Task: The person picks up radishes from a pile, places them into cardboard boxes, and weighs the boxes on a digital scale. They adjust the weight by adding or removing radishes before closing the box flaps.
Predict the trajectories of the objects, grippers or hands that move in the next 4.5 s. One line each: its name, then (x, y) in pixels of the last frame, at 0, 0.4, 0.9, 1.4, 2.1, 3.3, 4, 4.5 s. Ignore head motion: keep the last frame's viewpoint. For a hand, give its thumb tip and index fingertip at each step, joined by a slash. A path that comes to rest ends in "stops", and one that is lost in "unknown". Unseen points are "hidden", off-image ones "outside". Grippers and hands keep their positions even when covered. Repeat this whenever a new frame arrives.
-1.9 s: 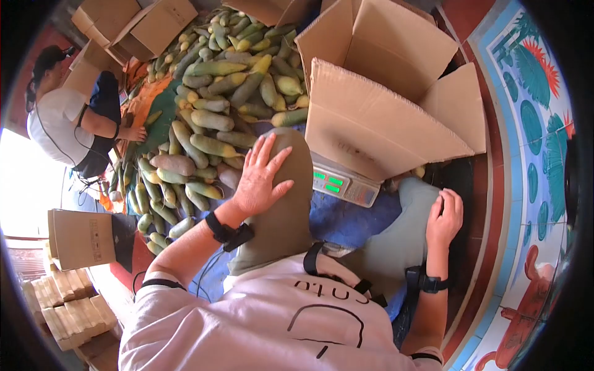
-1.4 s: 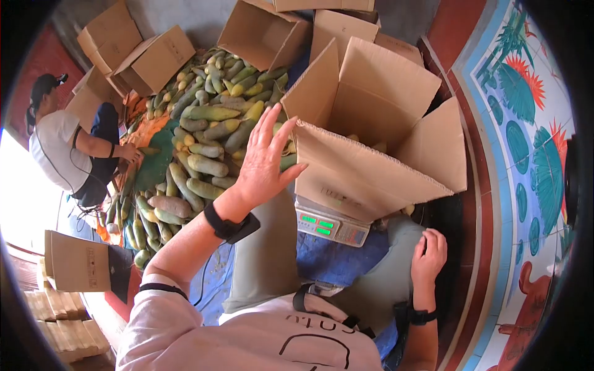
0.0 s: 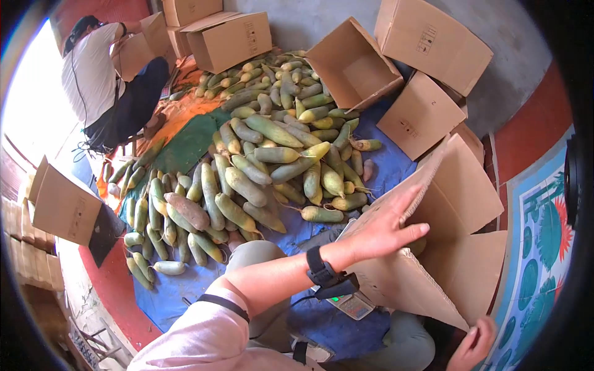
green radish with yellow tip: hidden hidden hidden hidden hidden (434, 359) (211, 223) (215, 183)
left hand: (425, 228)/(419, 186) (420, 226)/(420, 190) (419, 226)/(420, 190) (419, 229)/(421, 192) (418, 228)/(420, 191) outside/(409, 349) (187, 237)/(204, 245) (235, 233)/(231, 225)
right hand: (474, 328)/(482, 317) (470, 238)/(472, 232) (423, 236)/(421, 226) (399, 235)/(397, 221) (392, 247)/(393, 228) outside/(485, 356) (448, 322)/(464, 309) (443, 320)/(465, 307)

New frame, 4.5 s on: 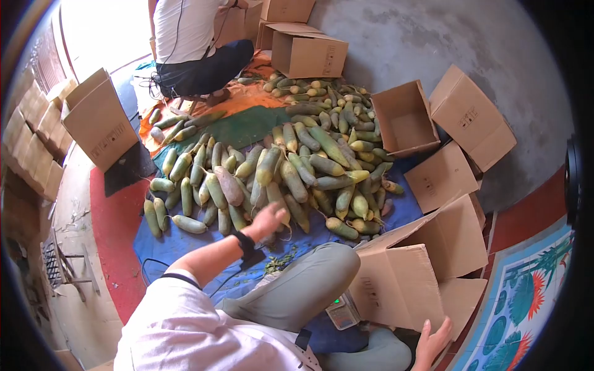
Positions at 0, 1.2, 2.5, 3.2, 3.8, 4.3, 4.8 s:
right hand: (429, 325)/(448, 318) (429, 333)/(451, 324) (412, 346)/(423, 339) (414, 342)/(421, 339) stops

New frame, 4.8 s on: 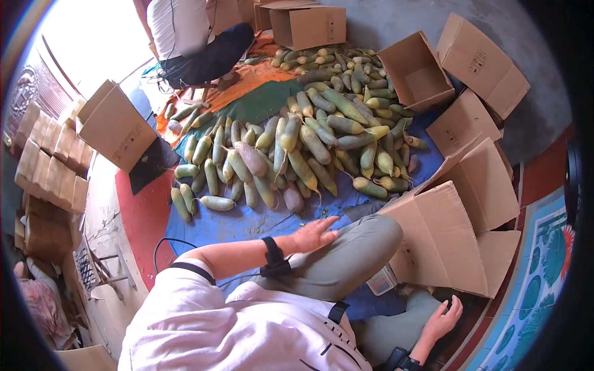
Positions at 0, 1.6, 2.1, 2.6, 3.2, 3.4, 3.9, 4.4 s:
left hand: (336, 235)/(334, 218) (282, 193)/(277, 189) (288, 173)/(287, 176) (277, 173)/(276, 174) (276, 236)/(278, 238) (304, 250)/(303, 248) (318, 253)/(318, 247) (317, 250)/(315, 245)

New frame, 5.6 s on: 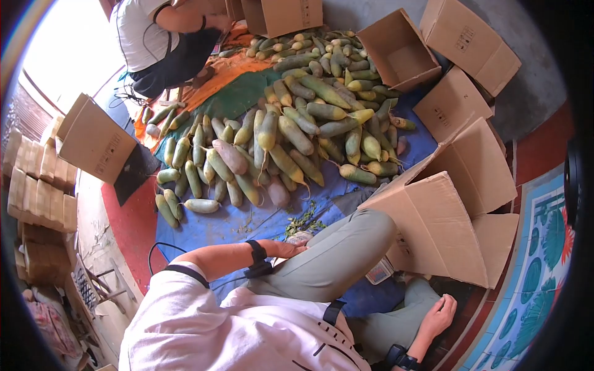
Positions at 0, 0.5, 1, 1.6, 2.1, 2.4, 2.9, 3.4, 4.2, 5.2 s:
left hand: (308, 249)/(309, 242) (295, 250)/(295, 249) (243, 249)/(241, 248) (249, 255)/(252, 253) (244, 257)/(248, 255) (244, 252)/(249, 251) (241, 242)/(242, 242) (271, 180)/(272, 170) (298, 186)/(294, 159) (343, 214)/(347, 181)

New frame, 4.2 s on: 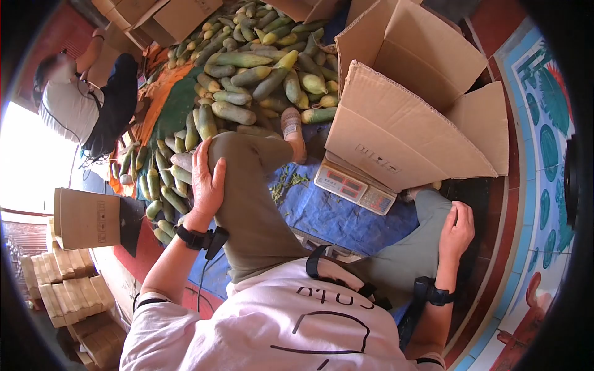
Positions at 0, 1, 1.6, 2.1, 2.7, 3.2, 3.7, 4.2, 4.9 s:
left hand: (222, 160)/(208, 139) (271, 164)/(258, 131) (260, 161)/(247, 128) (249, 161)/(238, 130) (241, 162)/(227, 132) (256, 164)/(242, 131) (257, 166)/(243, 134) (246, 159)/(234, 130) (253, 159)/(242, 129)

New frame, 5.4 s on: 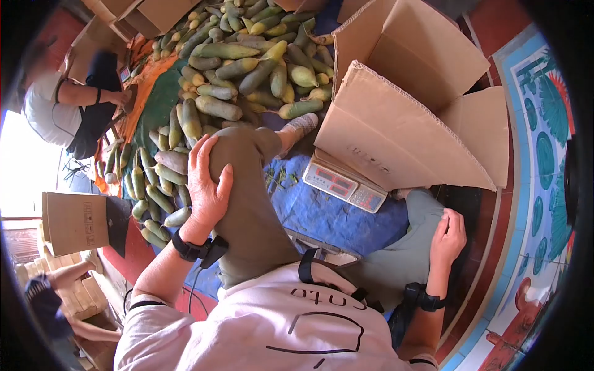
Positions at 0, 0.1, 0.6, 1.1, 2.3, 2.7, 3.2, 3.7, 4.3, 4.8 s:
open cardboard box: (408, 104) (408, 104) (408, 104) (408, 104) (413, 100) (417, 101) (360, 41) (94, 157) (138, 285) (126, 299)

